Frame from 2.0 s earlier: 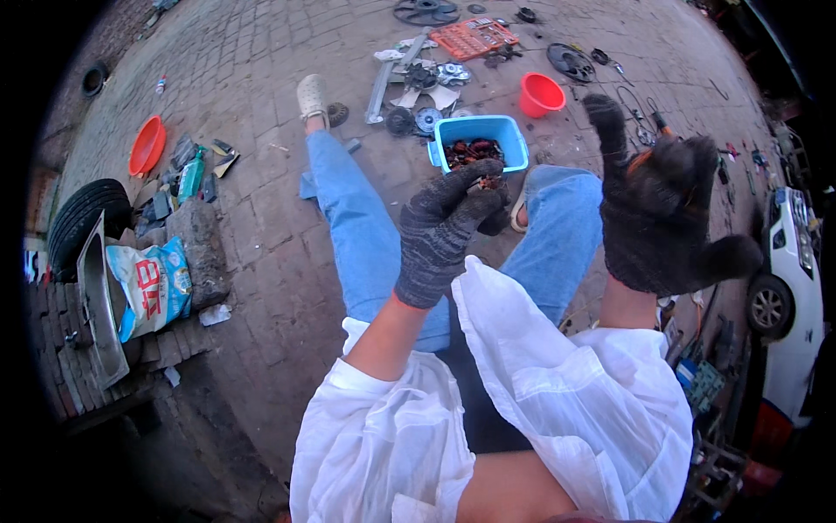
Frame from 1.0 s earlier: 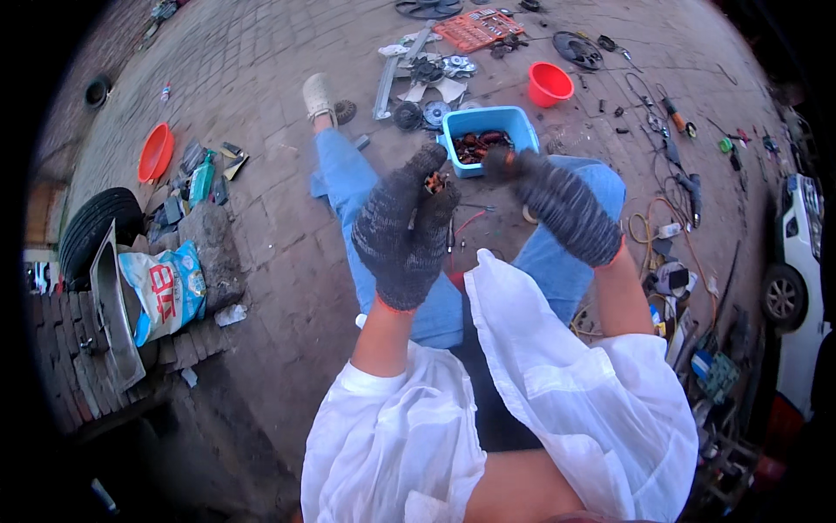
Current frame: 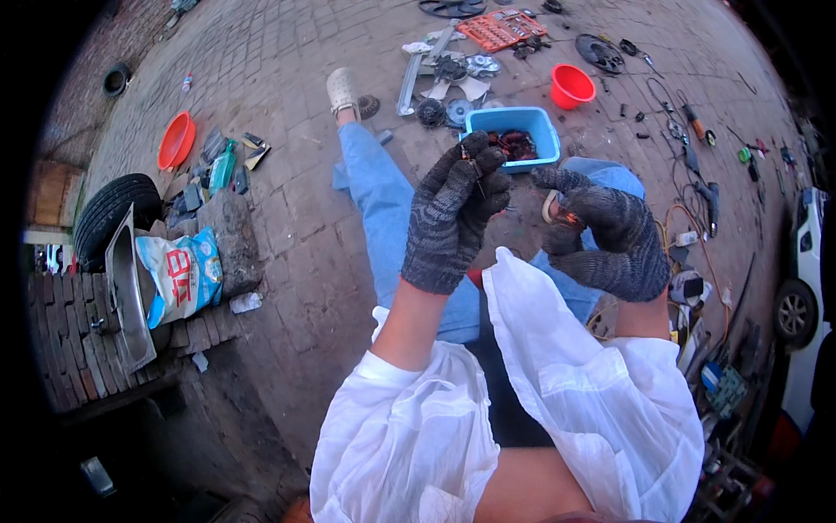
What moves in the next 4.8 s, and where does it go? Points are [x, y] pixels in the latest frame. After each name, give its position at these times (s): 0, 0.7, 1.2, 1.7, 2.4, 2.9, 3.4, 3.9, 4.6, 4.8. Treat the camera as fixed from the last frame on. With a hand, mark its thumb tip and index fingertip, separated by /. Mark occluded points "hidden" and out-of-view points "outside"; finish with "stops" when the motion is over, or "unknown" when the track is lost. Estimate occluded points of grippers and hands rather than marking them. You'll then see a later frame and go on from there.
small motor rotor: [470, 160] [454, 187] [452, 167] [455, 198] [469, 185] [476, 179] [441, 183] [426, 200] [456, 184] [461, 186]
coil of copper wire: [570, 217] [649, 240] [591, 319] [664, 205] [700, 226] [702, 264] [699, 329] [667, 114] [650, 160] [561, 123]
left hand: [466, 166]/[479, 141] [470, 201]/[472, 151] [471, 176]/[464, 147] [450, 217]/[469, 172] [477, 194]/[486, 156] [485, 196]/[478, 161] [467, 194]/[463, 145] [432, 214]/[440, 182] [469, 195]/[461, 165] [473, 200]/[462, 169]
right hand: [567, 277]/[561, 214] [665, 307]/[640, 233] [597, 359]/[593, 316] [656, 206]/[665, 192] [722, 220]/[705, 191] [742, 290]/[706, 241] [738, 338]/[706, 318] [697, 153]/[650, 95] [655, 228]/[633, 144] [540, 177]/[558, 137]

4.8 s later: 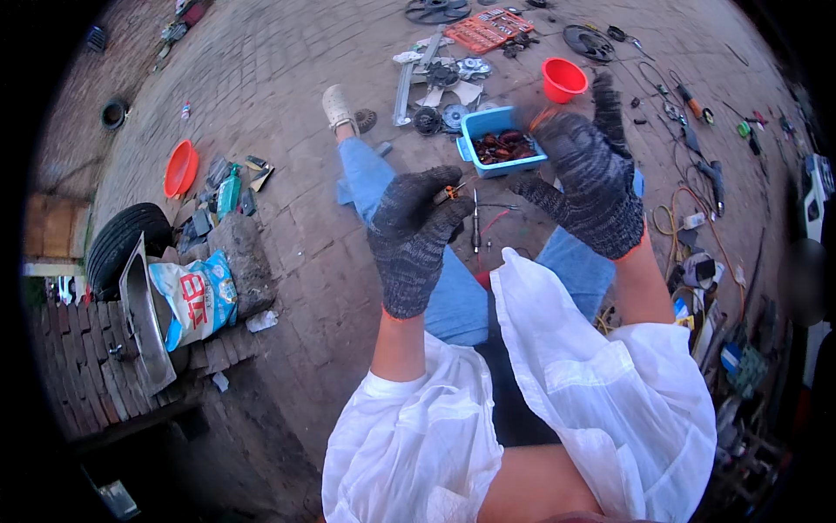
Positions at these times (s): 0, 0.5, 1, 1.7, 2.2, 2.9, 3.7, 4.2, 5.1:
small motor rotor: [451, 192] [465, 197] [540, 197] [512, 187] [479, 175] [433, 160] [461, 206] [464, 207] [433, 202]
coil of copper wire: [541, 119] [606, 199] [568, 153] [590, 263] [580, 281] [581, 236] [634, 239] [654, 290] [700, 166]
left hand: [464, 204]/[450, 175] [481, 209]/[475, 174] [537, 216]/[535, 178] [516, 207]/[502, 174] [526, 217]/[517, 186] [416, 167]/[444, 145] [477, 203]/[496, 164] [491, 222]/[486, 195] [492, 245]/[499, 206]
right hand: [526, 175]/[539, 134] [593, 230]/[578, 188] [592, 154]/[561, 137] [586, 283]/[584, 244] [574, 245]/[565, 218] [582, 258]/[577, 235] [629, 241]/[619, 196] [672, 234]/[662, 193] [724, 199]/[704, 158]

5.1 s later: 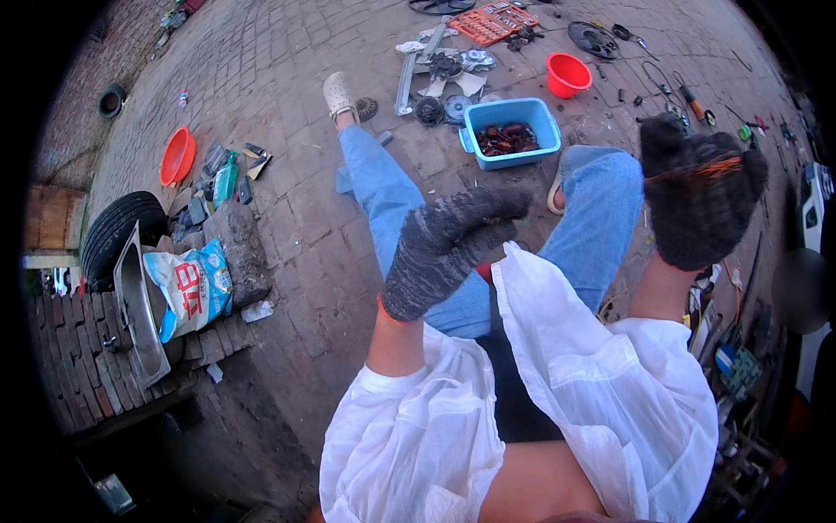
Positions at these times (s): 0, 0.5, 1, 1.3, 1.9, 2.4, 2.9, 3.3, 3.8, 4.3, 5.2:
small motor rotor: [446, 189] [428, 185] [443, 175] [416, 163] [458, 190] hidden hidden hidden [308, 186] [410, 181] [439, 188]
coil of copper wire: [712, 167] [738, 255] [746, 232] [740, 244] [764, 169] [687, 181] [678, 189] [696, 150] hidden hidden hidden
left hand: [503, 236]/[512, 196] [424, 188]/[439, 157] [459, 182]/[455, 156] [432, 168]/[418, 139] [463, 206]/[459, 180] [376, 130]/[371, 113] [339, 145]/[332, 125] [410, 206]/[415, 183] [324, 191]/[306, 168] [424, 186]/[408, 165] [437, 198]/[439, 170]
right hand: [733, 201]/[716, 159] [711, 203]/[722, 170] [730, 211]/[729, 175] [752, 229]/[739, 201] [772, 172]/[760, 172] [712, 170]/[701, 186] [706, 172]/[699, 184] [722, 147]/[721, 148] [549, 203]/[546, 172] [540, 144]/[556, 85] [634, 133]/[616, 131]

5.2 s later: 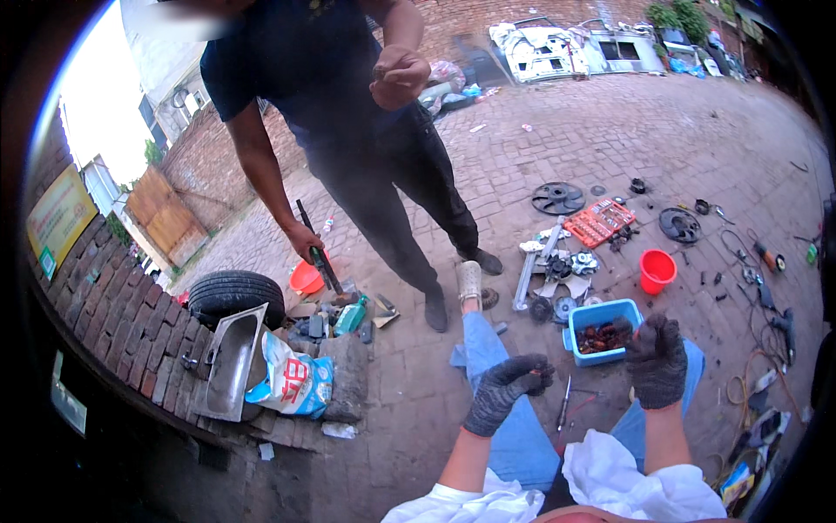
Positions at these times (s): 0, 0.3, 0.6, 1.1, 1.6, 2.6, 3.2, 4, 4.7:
small motor rotor: [537, 373] [505, 315] [457, 234] [453, 197] [467, 180] [502, 256] [537, 297] [535, 322] [551, 331]
coil of copper wire: hidden [593, 280] [542, 256] [529, 242] [513, 257] [605, 275] [615, 310] [586, 298] [586, 332]
left hand: [534, 379]/[540, 360] [516, 336]/[514, 314] [464, 245]/[451, 216] [464, 212]/[430, 172] [470, 193]/[450, 165] [497, 267]/[494, 240] [533, 312]/[538, 287] [549, 317]/[538, 303] [545, 338]/[547, 317]
right hand: [671, 325]/[657, 327] [583, 319]/[591, 286] [541, 290]/[544, 261] [523, 275]/[530, 245] [497, 275]/[514, 268] [593, 289]/[593, 259] [607, 307]/[607, 286] [589, 318]/[588, 302] [599, 352]/[600, 348]

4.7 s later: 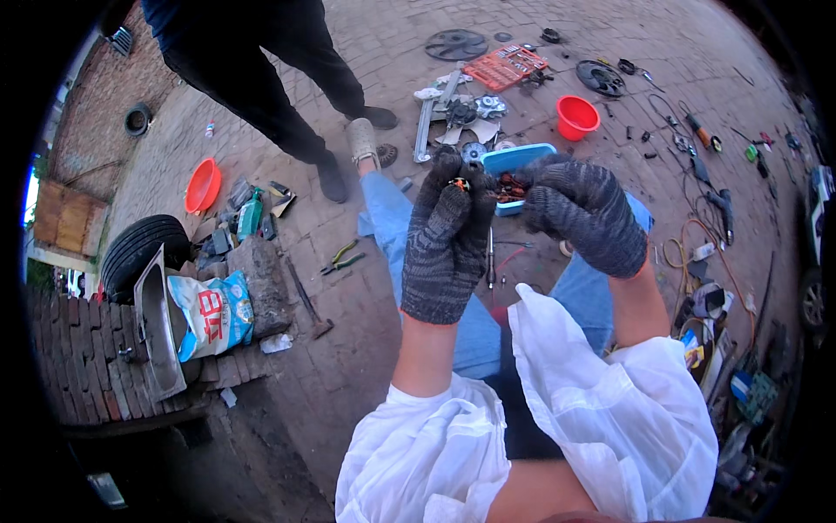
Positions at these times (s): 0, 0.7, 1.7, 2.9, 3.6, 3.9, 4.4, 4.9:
small motor rotor: [460, 184] [492, 192] [486, 211] [498, 214] [494, 194] [493, 199] [479, 210] [490, 213]
coil of copper wire: [512, 183] hidden [609, 153] [571, 115] [539, 174] [549, 207] [550, 260] [615, 174]
left hand: [453, 195]/[451, 165] [490, 195]/[491, 159] [511, 216]/[485, 191] [515, 228]/[497, 186] [500, 206]/[492, 171] [500, 208]/[492, 179] [459, 220]/[461, 184] [502, 225]/[491, 193]
right hand: [536, 211]/[535, 204] [581, 195]/[574, 199] [619, 190]/[598, 113] [559, 174]/[553, 115] [549, 188]/[534, 183] [559, 213]/[534, 203] [554, 271]/[539, 256] [642, 209]/[590, 158]

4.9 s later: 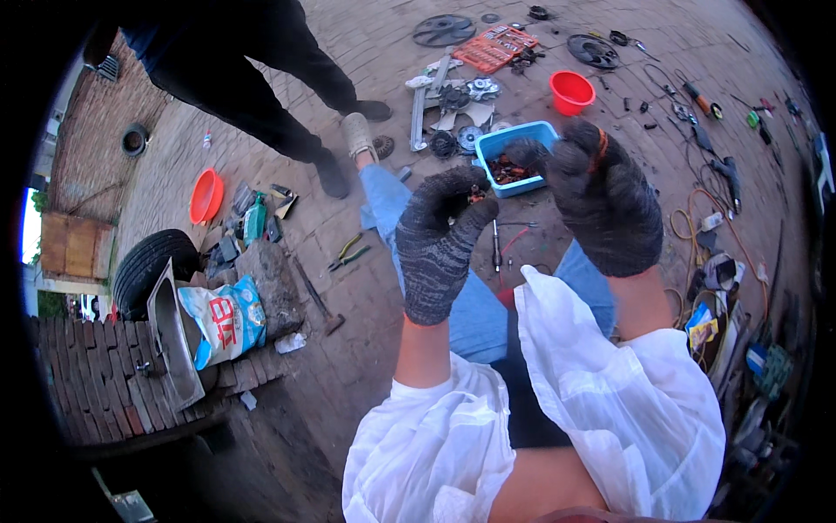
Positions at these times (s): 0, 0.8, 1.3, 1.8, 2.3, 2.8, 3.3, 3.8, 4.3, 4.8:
small motor rotor: [475, 196] [456, 192] [464, 192] [494, 201] [487, 208] [483, 215] [476, 210] [491, 215] [493, 204] [482, 196]
coil of copper wire: [600, 145] [544, 124] [514, 210] [543, 206] [587, 176] [579, 208] [594, 226] [616, 209] [611, 197] [552, 320]
left hand: [489, 207]/[475, 176] [471, 197]/[460, 167] [475, 200]/[460, 163] [501, 223]/[482, 175] [496, 234]/[481, 178] [490, 222]/[491, 189] [488, 229]/[468, 188] [504, 239]/[489, 192] [485, 214]/[486, 183] [491, 211]/[477, 174]
right hand: [632, 180]/[571, 130] [521, 199]/[524, 116] [497, 243]/[526, 224] [543, 205]/[531, 201] [627, 160]/[589, 164] [584, 197]/[571, 203] [557, 229]/[547, 196] [613, 218]/[620, 170] [632, 193]/[619, 157] [534, 361]/[547, 320]

